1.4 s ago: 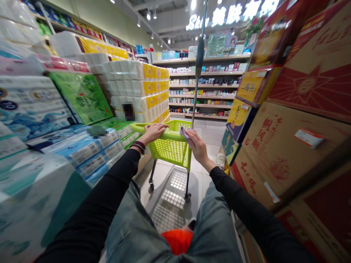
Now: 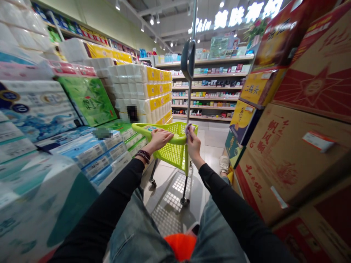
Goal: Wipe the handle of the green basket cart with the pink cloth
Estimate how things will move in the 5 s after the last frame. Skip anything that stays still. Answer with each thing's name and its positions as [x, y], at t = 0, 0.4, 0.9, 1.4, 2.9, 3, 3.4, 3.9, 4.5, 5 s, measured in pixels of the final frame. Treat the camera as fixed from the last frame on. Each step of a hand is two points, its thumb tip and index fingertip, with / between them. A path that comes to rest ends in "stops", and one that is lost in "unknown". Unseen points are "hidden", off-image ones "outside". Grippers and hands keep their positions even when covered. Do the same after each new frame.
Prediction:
green basket cart: [172, 150] [171, 149] [171, 149] [172, 149] [174, 151] [174, 150] [175, 149] [176, 149] [179, 146] [180, 148]
pink cloth: [189, 130] [184, 115] [193, 135] [193, 142] [187, 152] [187, 153] [188, 149] hidden hidden [181, 143]
left hand: [172, 134]/[172, 139] [173, 134]/[172, 140] [174, 134]/[173, 140] [175, 134]/[175, 139] [175, 134]/[174, 140] [175, 134]/[175, 140] [176, 134]/[176, 139] [172, 135]/[173, 140] [166, 135]/[169, 139] [177, 140]/[175, 140]
right hand: [187, 134]/[188, 127] [188, 115]/[188, 109] [189, 143]/[188, 133] [190, 147]/[190, 139] [190, 150]/[193, 141] [190, 153]/[193, 143] [189, 149]/[192, 140] unknown

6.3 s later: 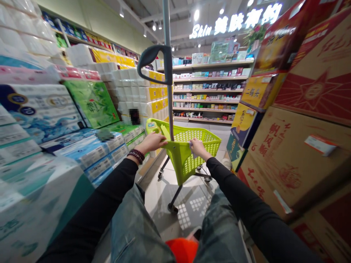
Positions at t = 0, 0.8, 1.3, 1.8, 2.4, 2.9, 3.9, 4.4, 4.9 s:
pink cloth: [192, 149] [174, 147] [178, 149] [185, 152] [183, 149] [174, 150] [193, 152] [186, 152] [188, 153]
left hand: [168, 143]/[166, 144] [163, 145]/[162, 142] [162, 144]/[161, 141] [161, 144]/[161, 141] [162, 145]/[161, 141] [161, 146]/[159, 142] [153, 143]/[153, 132] [160, 146]/[164, 143] [160, 146]/[163, 144]
right hand: [190, 146]/[186, 145] [176, 146]/[173, 146] [178, 148]/[175, 145] [184, 147]/[181, 144] [185, 150]/[181, 142] [175, 147]/[169, 141] [191, 150]/[188, 150] [184, 151]/[180, 149] [184, 152]/[182, 148]

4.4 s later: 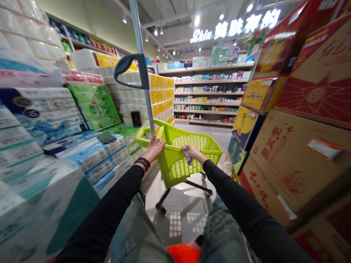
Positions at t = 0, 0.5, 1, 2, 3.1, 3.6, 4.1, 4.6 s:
pink cloth: [187, 154] [190, 155] [185, 155] [177, 152] [184, 155] [190, 155] [185, 153] [176, 149]
right hand: [185, 153]/[181, 151] [185, 155]/[183, 150] [184, 157]/[179, 148] [178, 153]/[174, 145] [184, 153]/[179, 147] [189, 152]/[186, 151] [187, 155]/[182, 150] [179, 153]/[174, 146]

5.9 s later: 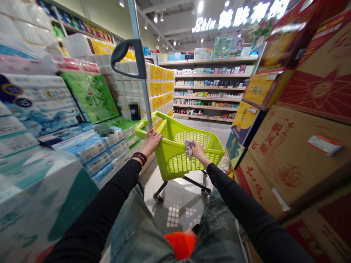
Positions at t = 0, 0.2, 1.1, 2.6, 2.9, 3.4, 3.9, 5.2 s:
pink cloth: [189, 148] [182, 147] [172, 142] [182, 146] [192, 149] [190, 150] [178, 143] [178, 142]
left hand: [159, 140]/[162, 139] [160, 140]/[163, 139] [160, 140]/[164, 139] [156, 138]/[160, 136] [160, 142]/[168, 136] [161, 145]/[169, 139] [162, 147]/[168, 138] [162, 149]/[166, 137]
right hand: [191, 144]/[186, 143] [183, 145]/[179, 142] [175, 147]/[171, 139] [185, 147]/[182, 143] [193, 149]/[189, 145] [191, 149]/[187, 144] [178, 144]/[175, 142] [180, 145]/[177, 141]

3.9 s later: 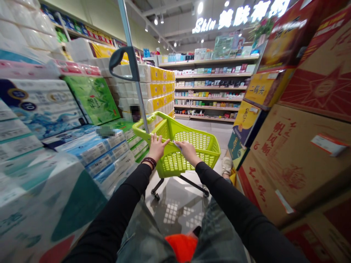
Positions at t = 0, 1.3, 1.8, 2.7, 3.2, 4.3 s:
pink cloth: [178, 145] [179, 144] [175, 142] [195, 150] [192, 150] [182, 152]
right hand: [178, 146]/[176, 143] [181, 147]/[178, 142] [177, 145]/[174, 141] [195, 150]/[193, 148] [195, 154]/[191, 148] [186, 155]/[183, 150]

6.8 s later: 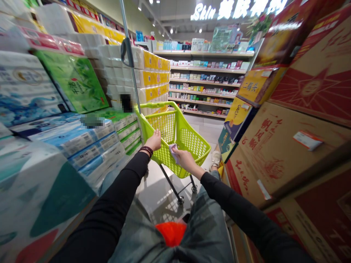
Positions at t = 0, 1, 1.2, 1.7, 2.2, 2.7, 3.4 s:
pink cloth: hidden [173, 150] [172, 149] [174, 152] [179, 155] stops
left hand: [158, 143]/[160, 132] [162, 139]/[160, 132] [163, 139]/[160, 132] [168, 141]/[159, 135] [168, 144]/[159, 135] [164, 144]/[156, 135] [163, 145]/[154, 134]

